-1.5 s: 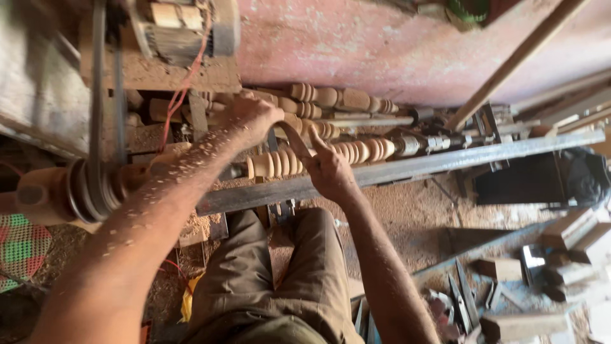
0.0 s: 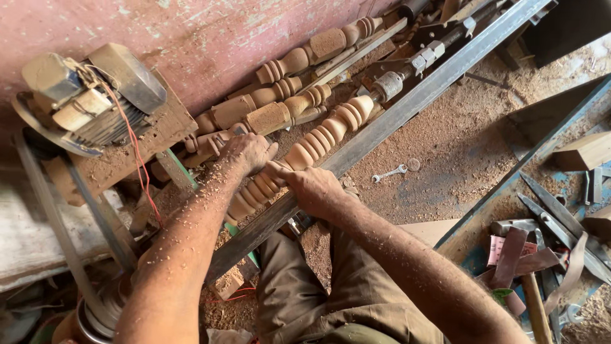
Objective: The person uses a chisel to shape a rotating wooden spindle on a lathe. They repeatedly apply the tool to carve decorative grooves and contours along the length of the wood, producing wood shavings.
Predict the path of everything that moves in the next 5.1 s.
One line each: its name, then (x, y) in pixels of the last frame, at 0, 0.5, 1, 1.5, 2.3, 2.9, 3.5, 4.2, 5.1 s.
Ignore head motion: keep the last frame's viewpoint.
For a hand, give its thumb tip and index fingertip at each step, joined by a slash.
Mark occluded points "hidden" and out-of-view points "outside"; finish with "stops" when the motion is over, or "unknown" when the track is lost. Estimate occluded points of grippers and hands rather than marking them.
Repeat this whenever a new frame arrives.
brown sandpaper strip: (267, 169) (263, 170) (280, 158) (311, 131) (317, 123) (321, 107) (345, 108) (370, 76) (359, 100)
left hand: (277, 145)/(262, 153) (273, 153)/(260, 162) (301, 124)/(287, 134) (316, 112)/(304, 117) (316, 123)/(298, 119) (315, 74)/(296, 91) (342, 93)/(326, 101) (350, 75)/(351, 70) (342, 89)/(344, 98)
right hand: (295, 187)/(279, 171) (289, 180)/(282, 179) (310, 178)/(294, 145) (340, 151)/(317, 123) (333, 141)/(317, 120) (343, 130)/(327, 121) (363, 124)/(347, 101) (396, 89)/(385, 77) (389, 98)/(366, 103)

